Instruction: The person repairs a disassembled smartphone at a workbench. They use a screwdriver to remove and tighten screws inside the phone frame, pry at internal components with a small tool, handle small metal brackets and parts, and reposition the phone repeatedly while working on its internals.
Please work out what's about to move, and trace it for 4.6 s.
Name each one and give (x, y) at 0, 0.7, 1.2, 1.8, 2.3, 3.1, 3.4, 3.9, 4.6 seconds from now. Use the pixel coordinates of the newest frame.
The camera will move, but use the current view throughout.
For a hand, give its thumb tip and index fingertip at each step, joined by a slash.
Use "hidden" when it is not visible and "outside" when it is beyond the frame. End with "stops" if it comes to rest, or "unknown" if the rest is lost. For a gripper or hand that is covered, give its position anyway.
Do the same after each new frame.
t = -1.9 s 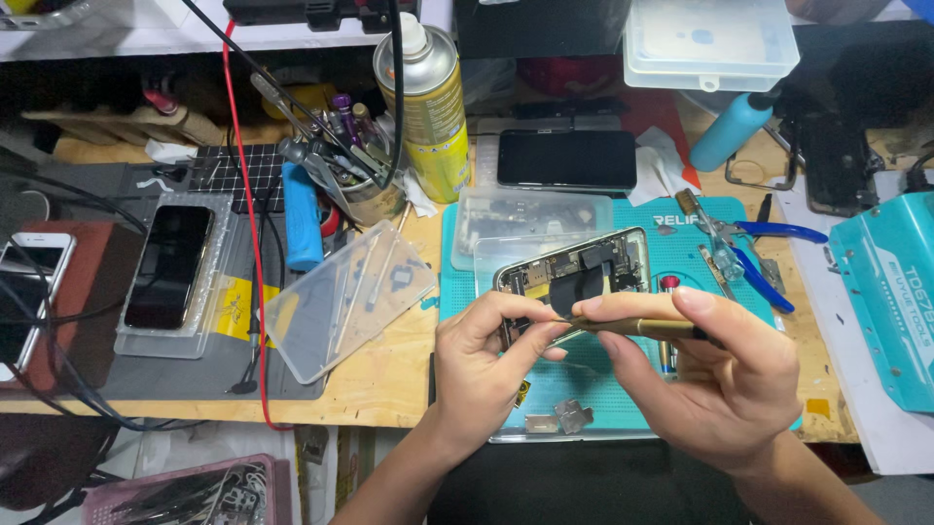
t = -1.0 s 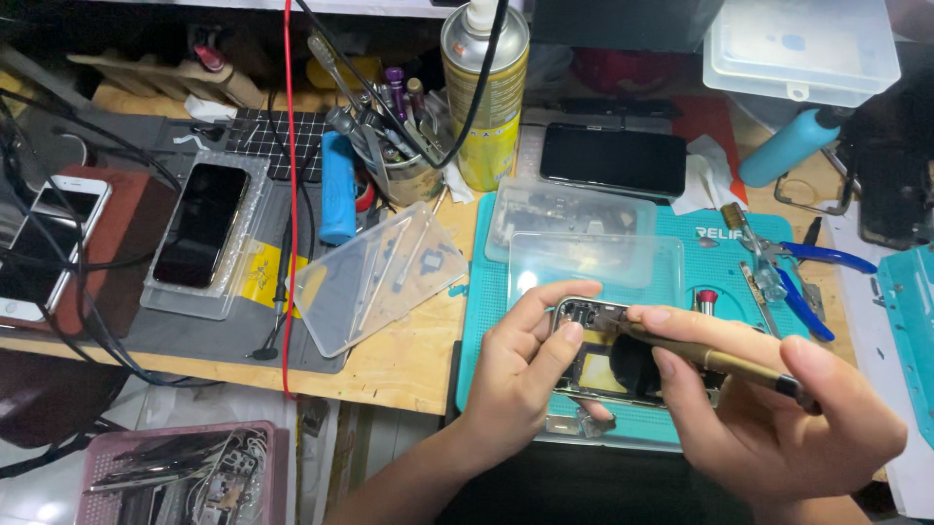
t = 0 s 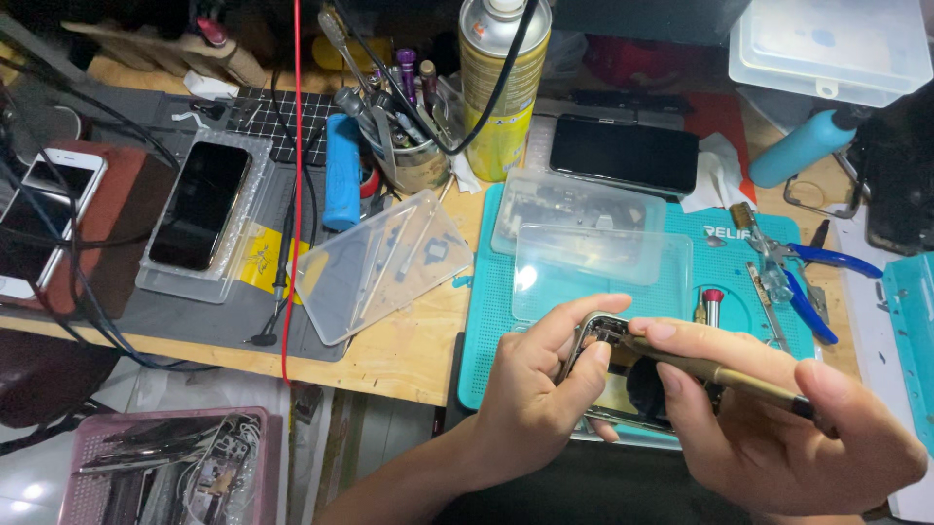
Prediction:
opened smartphone frame: (642, 382) (638, 378) (639, 371) (631, 376) (616, 372) (622, 361) (609, 362) (617, 331) (601, 340)
brass-handled screwdriver: (722, 379) (702, 378) (678, 370) (644, 344) (626, 335) (631, 320) (611, 318) (730, 318) (673, 325)
left hand: (607, 354)/(629, 304) (608, 355)/(625, 298) (605, 353)/(619, 302) (598, 344)/(615, 303) (588, 338)/(607, 301) (583, 334)/(599, 293) (578, 327)/(597, 287) (565, 311)/(581, 270) (545, 312)/(561, 275)
right hand: (672, 382)/(778, 341) (663, 370)/(726, 343) (626, 369)/(727, 332) (643, 344)/(680, 310) (621, 357)/(653, 305) (609, 335)/(654, 273) (613, 332)/(636, 281) (681, 311)/(794, 234) (634, 329)/(650, 276)

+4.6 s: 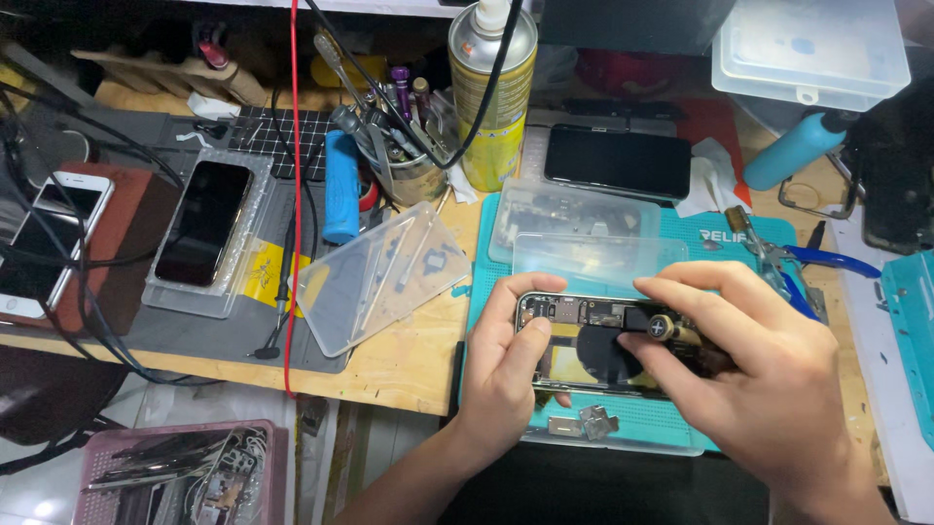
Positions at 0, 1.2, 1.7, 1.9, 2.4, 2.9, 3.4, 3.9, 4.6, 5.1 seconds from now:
opened smartphone frame: (601, 346) (591, 303) (606, 299) (613, 316) (619, 329) (643, 330) (647, 332) (635, 320) (618, 274) (609, 273)
brass-handled screwdriver: (671, 330) (786, 296) (713, 309) (734, 315) (744, 332) (728, 297) (726, 291) (740, 330) (678, 332) (666, 318)
left hand: (545, 320)/(560, 282) (534, 298)/(521, 275) (574, 339)/(582, 286) (576, 341)/(598, 307) (585, 348)/(604, 323) (571, 309)/(615, 315) (587, 333)/(628, 324) (594, 361)/(621, 328) (602, 342)/(606, 305) (597, 339)/(600, 298)
right hand: (633, 334)/(646, 281) (707, 283)/(723, 239) (655, 309)/(648, 290) (668, 317)/(664, 301) (671, 331)/(674, 311) (688, 297)/(667, 271) (692, 299)/(677, 262) (675, 340)/(742, 245) (614, 332)/(616, 325) (609, 330)/(608, 327)

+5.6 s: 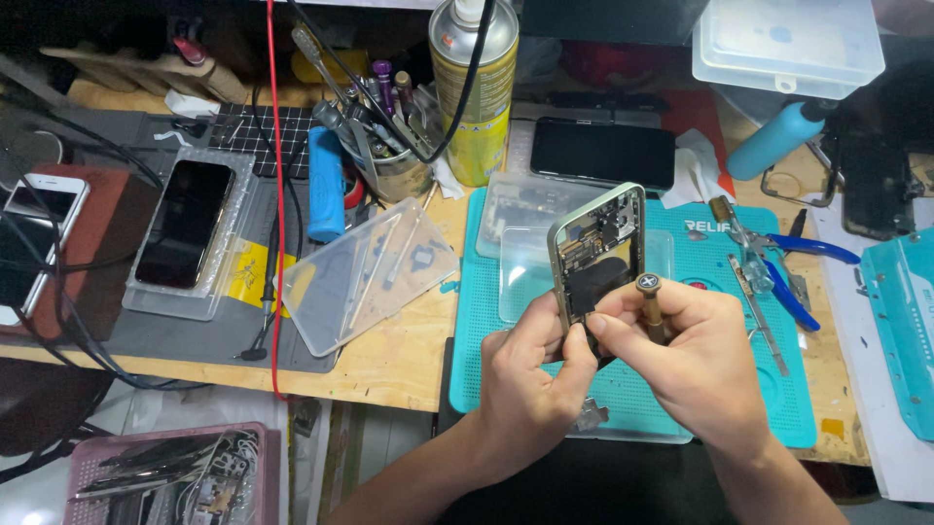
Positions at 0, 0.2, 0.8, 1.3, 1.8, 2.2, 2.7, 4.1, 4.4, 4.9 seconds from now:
opened smartphone frame: (598, 265) (606, 260) (604, 262) (606, 288) (606, 320) (606, 320) (631, 308) (560, 237) (519, 232) (508, 243)
brass-handled screwdriver: (651, 306) (666, 306) (655, 297) (751, 286) (707, 304) (708, 306) (735, 283) (745, 304) (815, 305) (681, 337)
left hand: (587, 328)/(592, 294) (593, 325)/(597, 292) (590, 322)/(594, 291) (565, 302)/(594, 267) (566, 302)/(599, 292) (567, 302)/(601, 293) (555, 301)/(608, 283) (540, 276)/(546, 233) (492, 262)/(501, 212) (480, 265)/(486, 217)
right hand: (600, 322)/(597, 318) (610, 316)/(608, 308) (601, 311)/(598, 306) (684, 283)/(682, 268) (660, 307)/(652, 319) (658, 304)/(650, 322) (692, 287)/(676, 297) (788, 261)/(717, 295) (869, 285)/(790, 292) (659, 348)/(655, 330)

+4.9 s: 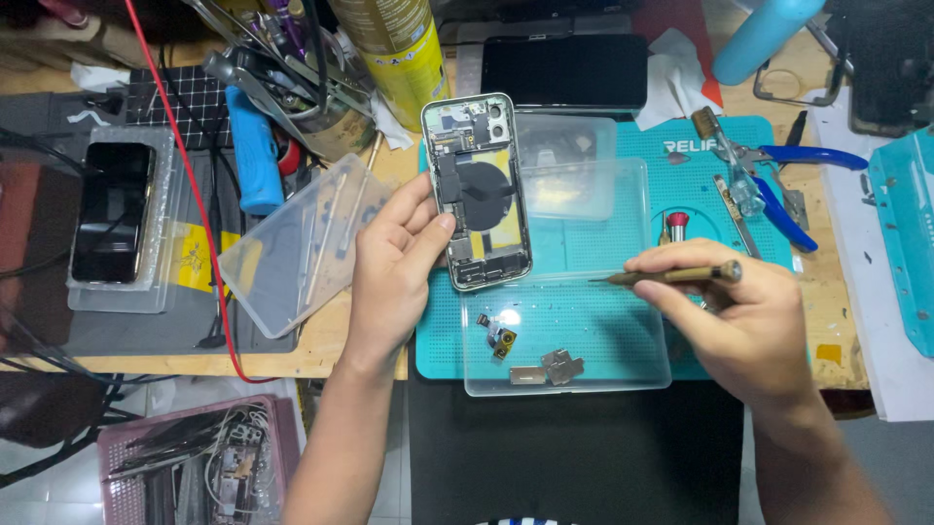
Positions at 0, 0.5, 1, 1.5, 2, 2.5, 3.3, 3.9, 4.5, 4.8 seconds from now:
opened smartphone frame: (477, 193) (477, 193) (592, 238) (613, 245) (601, 245) (599, 242) (591, 262) (606, 252) (616, 245) (616, 244)
brass-handled screwdriver: (668, 276) (647, 279) (764, 300) (751, 309) (754, 332) (756, 338) (785, 315) (696, 330) (679, 333) (679, 332)
left hand: (448, 221)/(451, 167) (455, 244)/(431, 160) (591, 323)/(591, 287) (607, 330)/(601, 308) (600, 333)/(595, 313) (599, 329)/(590, 312) (565, 294)/(537, 292) (560, 295)/(562, 214) (565, 294)/(574, 216) (567, 293)/(577, 213)
right hand: (645, 289)/(640, 270) (623, 294)/(619, 270) (739, 311)/(759, 296) (735, 324)/(751, 309) (712, 337)/(744, 314) (706, 339)/(735, 310) (736, 309)/(796, 266) (656, 345)/(754, 282) (650, 346)/(706, 282) (647, 341)/(696, 280)

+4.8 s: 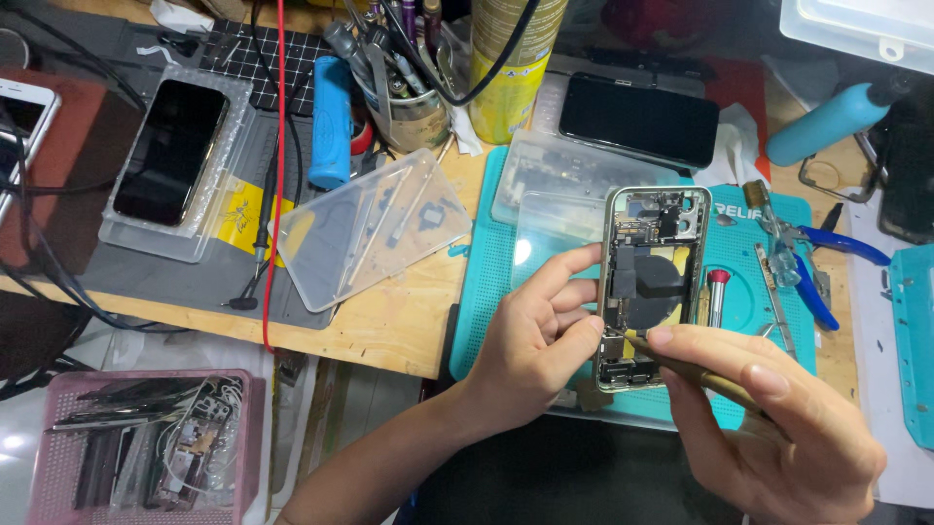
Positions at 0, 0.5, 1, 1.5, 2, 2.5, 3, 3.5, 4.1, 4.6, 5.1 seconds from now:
opened smartphone frame: (652, 286) (652, 284) (654, 279) (651, 279) (636, 272) (618, 263) (617, 262) (612, 256) (602, 249) (613, 304) (648, 314)
brass-handled screwdriver: (712, 379) (703, 375) (693, 370) (685, 359) (676, 351) (655, 335) (643, 332) (637, 330) (713, 370) (726, 338) (757, 338)
left hand: (597, 323)/(617, 250) (598, 320)/(614, 248) (600, 319)/(613, 246) (605, 320)/(616, 247) (592, 311)/(597, 240) (581, 304)/(580, 230) (579, 305)/(578, 231) (574, 299)/(570, 225) (563, 283)/(556, 214) (568, 285)/(596, 247) (581, 286)/(621, 283)
right hand: (669, 383)/(750, 333) (670, 380)/(754, 329) (656, 366)/(753, 338) (680, 371)/(741, 321) (658, 365)/(723, 327) (636, 342)/(695, 294) (635, 330)/(676, 302) (636, 335)/(672, 306) (664, 351)/(705, 292) (684, 335)/(687, 292) (694, 332)/(689, 294)

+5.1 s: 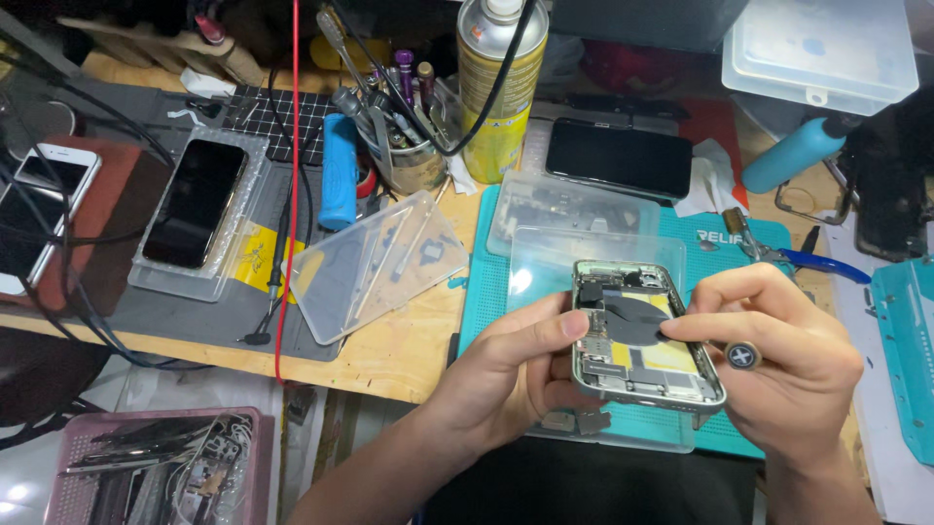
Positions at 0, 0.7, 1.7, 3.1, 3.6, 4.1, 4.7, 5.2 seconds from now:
opened smartphone frame: (642, 335) (604, 276) (617, 305) (611, 283) (610, 293) (610, 323) (679, 386) (684, 405)
brass-handled screwdriver: (749, 356) (795, 324) (745, 349) (648, 343) (662, 327) (701, 367) (786, 379) (792, 395)
left hand: (574, 311)/(615, 307) (590, 329)/(607, 282) (593, 348)/(615, 319) (615, 361)/(619, 335) (602, 352)/(611, 322) (563, 310)/(604, 289) (600, 368)/(631, 344) (597, 387)/(632, 372)
right hand: (689, 353)/(680, 315) (716, 310)/(702, 269) (668, 330)/(671, 333) (630, 353)/(635, 324) (638, 339)/(631, 319) (682, 352)/(657, 307) (691, 370)/(693, 359) (702, 387)/(694, 372)

